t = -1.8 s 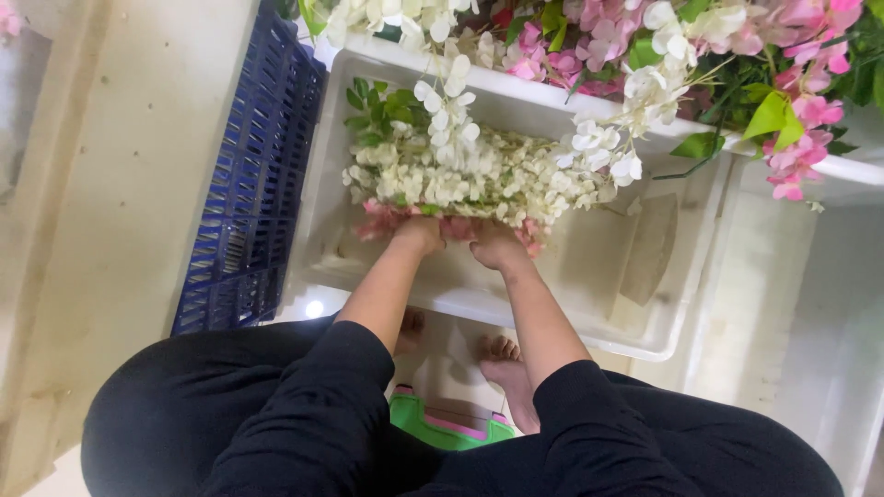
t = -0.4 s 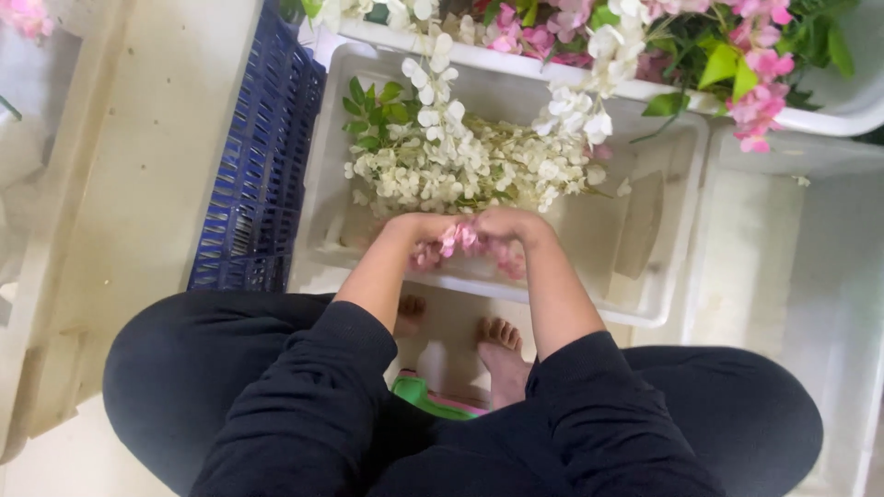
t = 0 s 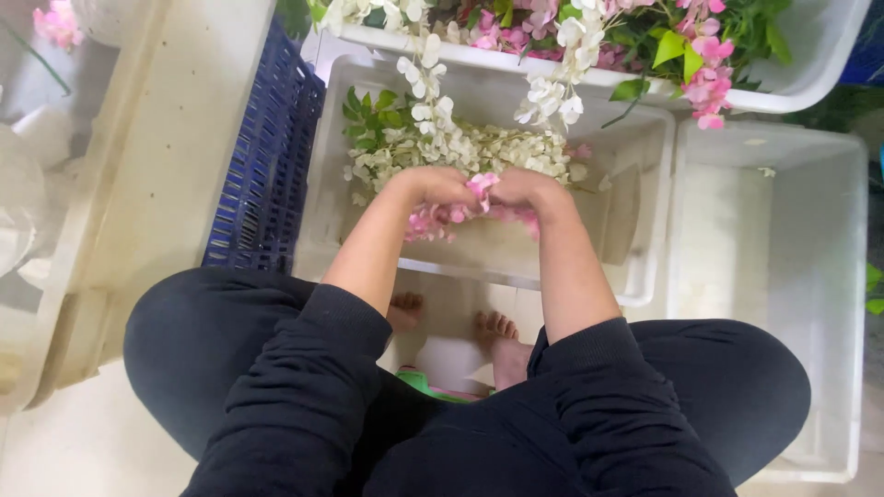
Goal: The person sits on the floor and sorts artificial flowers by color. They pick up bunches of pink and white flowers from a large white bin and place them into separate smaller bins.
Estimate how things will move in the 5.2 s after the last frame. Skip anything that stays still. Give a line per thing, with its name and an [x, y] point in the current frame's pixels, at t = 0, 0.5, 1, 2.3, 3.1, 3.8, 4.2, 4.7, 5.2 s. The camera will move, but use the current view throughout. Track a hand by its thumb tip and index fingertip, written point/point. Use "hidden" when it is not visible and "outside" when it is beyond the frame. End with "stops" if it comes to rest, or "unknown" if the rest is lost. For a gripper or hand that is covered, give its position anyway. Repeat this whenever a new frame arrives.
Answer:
pink flower spray with yellow-green stem: [470, 204] [474, 174] [489, 182] [485, 162] [522, 152] [504, 165] [507, 135] [556, 142] [563, 106]
left hand: [482, 213]/[472, 208] [510, 169]/[491, 154] [522, 190]/[521, 157] [454, 144]/[452, 134] [418, 180]/[443, 145] [541, 84]/[556, 67] [531, 29]/[554, 40] [561, 181]/[570, 108] [555, 106]/[573, 65]
right hand: [492, 208]/[495, 214] [488, 189]/[489, 129] [460, 198]/[467, 210] [485, 256]/[504, 169] [735, 193]/[714, 147] [646, 18]/[641, 3] [487, 144]/[520, 61] [602, 80]/[585, 72] [606, 108]/[589, 85]

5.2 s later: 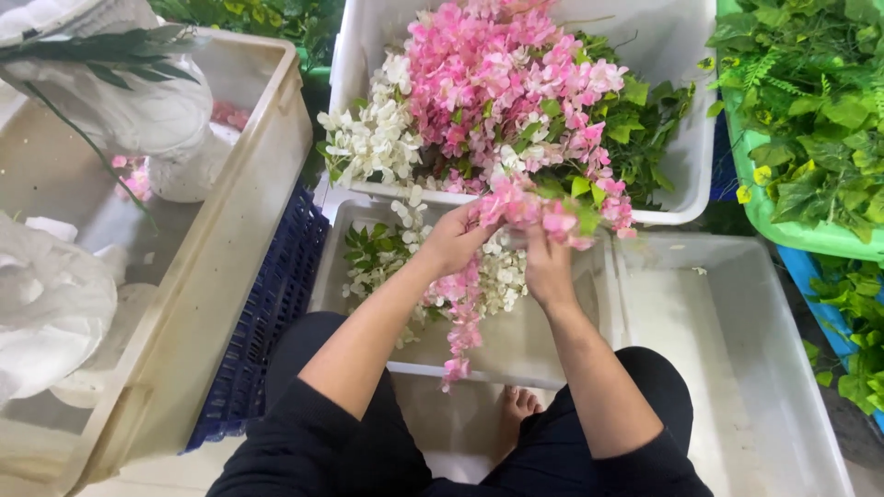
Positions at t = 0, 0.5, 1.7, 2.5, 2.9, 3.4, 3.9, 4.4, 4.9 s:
pink flower spray with yellow-green stem: [500, 228] [488, 245] [495, 217] [555, 206] [542, 205] [416, 176] [512, 162] [762, 273] [700, 317]
left hand: [495, 228]/[503, 204] [490, 233]/[494, 208] [479, 249]/[473, 209] [438, 276]/[437, 271] [503, 270]/[507, 253] [484, 199]/[471, 215] [535, 222]/[514, 181] [744, 266]/[759, 225] [704, 293]/[695, 276]
right hand: [525, 227]/[514, 214] [496, 248]/[515, 207] [489, 236]/[490, 214] [535, 223]/[535, 223] [512, 222]/[510, 219] [465, 276]/[482, 226] [606, 219]/[595, 212] [837, 339]/[814, 341] [738, 347]/[727, 352]

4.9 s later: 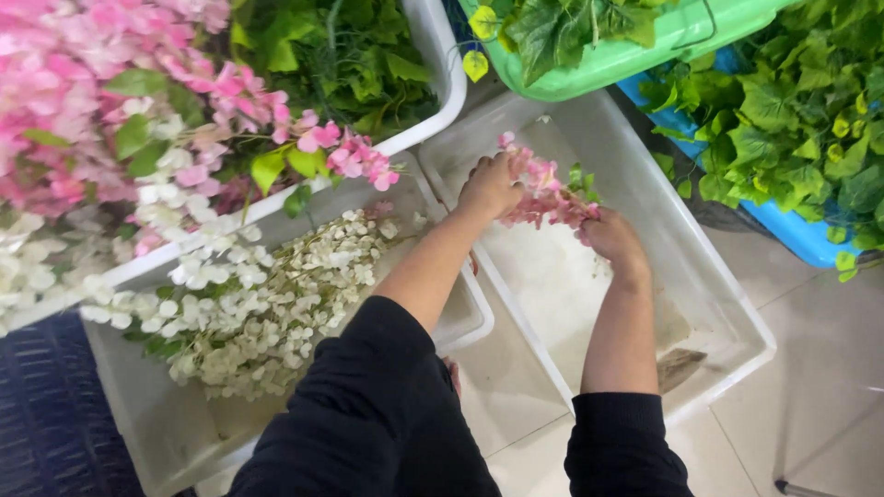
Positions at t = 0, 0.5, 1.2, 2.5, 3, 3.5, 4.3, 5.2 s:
pink flower spray with yellow-green stem: [546, 196] [508, 188] [435, 275] stops
white flower strand: [124, 304] [124, 304] [124, 304] [103, 290] [85, 323] [76, 331] [9, 318] outside
left hand: [522, 186]/[509, 166] [505, 197]/[496, 165] [478, 202]/[484, 194] [59, 320]/[57, 310] [5, 337]/[14, 318] [15, 341]/[31, 326] outside/[3, 355] [47, 304]/[72, 305]
right hand: [582, 224]/[576, 232] [522, 212]/[554, 185] [494, 203]/[489, 203] [78, 349]/[82, 310] [47, 381]/[33, 375] [53, 397]/[35, 391] [40, 315]/[35, 284] [47, 354]/[51, 304]

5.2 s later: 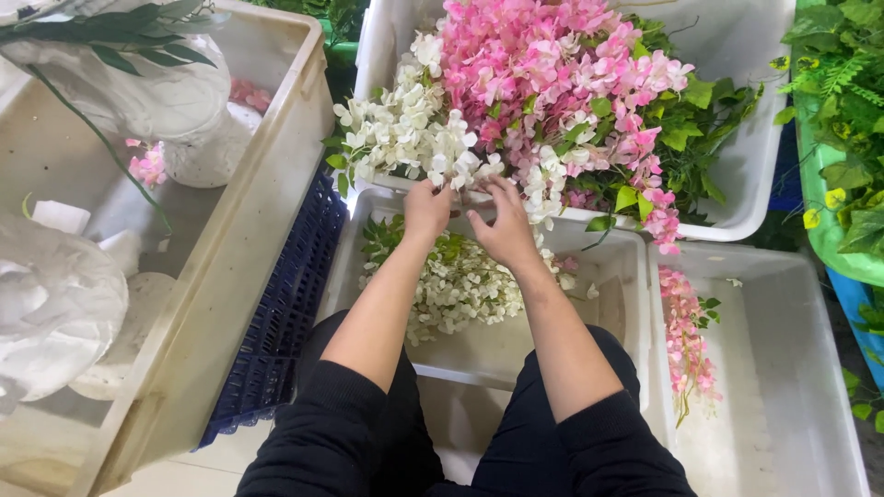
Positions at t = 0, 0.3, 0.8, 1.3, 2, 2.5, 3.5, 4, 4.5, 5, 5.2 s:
white flower spray with green leaves: [548, 179] [548, 179] [548, 179] [548, 179] [545, 173] [538, 178] [550, 210] [548, 221] [506, 221] [476, 188] [470, 187]
white flower strand: [459, 159] [468, 150] [483, 153] [489, 172] [478, 179] stops
slender pink blossom sprig: [655, 204] [655, 204] [655, 204] [655, 204] [655, 204] [655, 204] [659, 218] [649, 212] [658, 191] [606, 147] [605, 141]
left hand: [449, 187]/[450, 196] [467, 199]/[463, 205] [467, 196]/[475, 164] [466, 208]/[479, 189] [507, 210]/[526, 188] [507, 184]/[503, 183] [499, 220]/[487, 234] [518, 233]/[528, 203] [513, 229]/[520, 221] [490, 190]/[489, 191] [490, 186]/[484, 187]
right hand: [467, 216]/[481, 190] [473, 219]/[460, 177] [466, 244]/[463, 195] [480, 220]/[472, 216] [522, 201]/[545, 189] [500, 208]/[504, 204] [613, 195]/[606, 203] [541, 207]/[533, 218] [506, 203]/[501, 211] [606, 197]/[605, 190] [615, 194]/[651, 191]

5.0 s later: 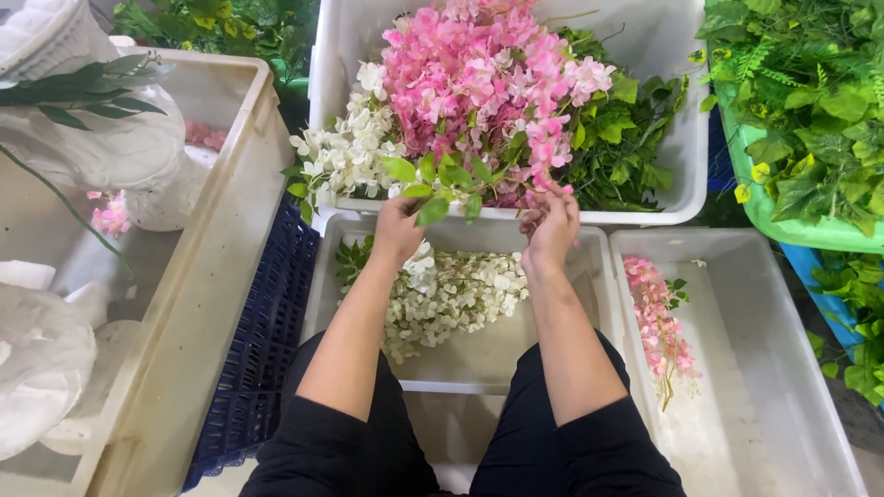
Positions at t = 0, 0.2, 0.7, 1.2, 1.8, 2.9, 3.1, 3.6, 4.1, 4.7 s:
white flower spray with green leaves: [431, 200] [424, 200] [420, 196] [422, 200] [416, 221] [471, 237] [474, 234] [450, 207] [487, 195] [464, 185]
slender pink blossom sprig: [546, 149] [546, 144] [530, 148] [600, 124] [607, 162] stops
left hand: [440, 200]/[440, 201] [437, 196]/[433, 198] [426, 195]/[428, 199] [427, 195]/[428, 190] [402, 174]/[402, 181] [475, 249]/[477, 235] [484, 243]/[481, 229] [457, 205]/[464, 204] [496, 278]/[489, 296] [468, 222]/[459, 201]
right hand: [549, 195]/[548, 188] [559, 191]/[592, 184] [536, 194]/[534, 187] [551, 187]/[604, 154] [520, 187]/[514, 180] [491, 205]/[479, 199] [498, 197]/[485, 195] [451, 246]/[469, 244] [493, 200]/[481, 215] [479, 224]/[473, 214]

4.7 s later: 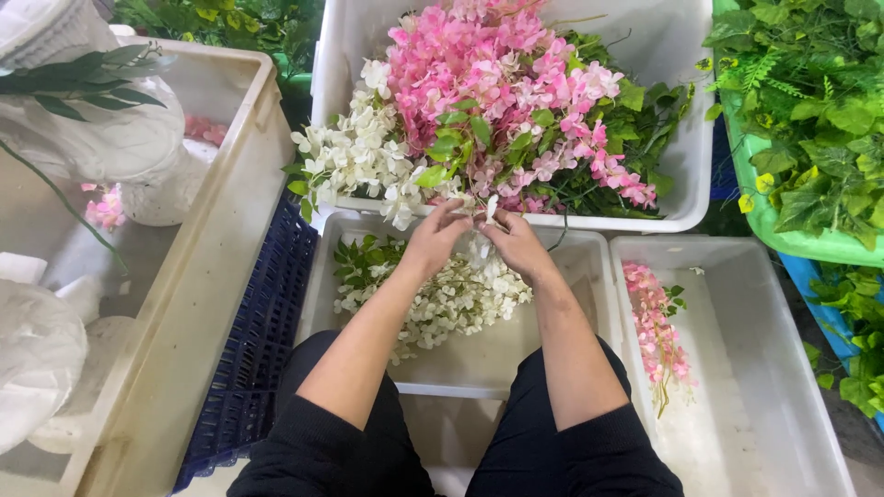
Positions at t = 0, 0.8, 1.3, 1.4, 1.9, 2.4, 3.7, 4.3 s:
white flower spray with green leaves: [467, 186] [463, 203] [444, 210] [436, 206] [416, 191] [434, 199] [410, 186] [482, 152]
left hand: [470, 224]/[461, 202] [476, 213]/[476, 212] [451, 205]/[451, 199] [449, 197]/[454, 189] [426, 188]/[439, 191] [424, 196]/[431, 198] [413, 178]/[436, 171] [468, 236]/[468, 224]
right hand: [481, 226]/[475, 215] [477, 257]/[484, 262] [490, 220]/[489, 208] [516, 202]/[514, 196] [555, 190]/[586, 166] [558, 193]/[603, 156] [439, 233]/[450, 228] [488, 193]/[491, 194]

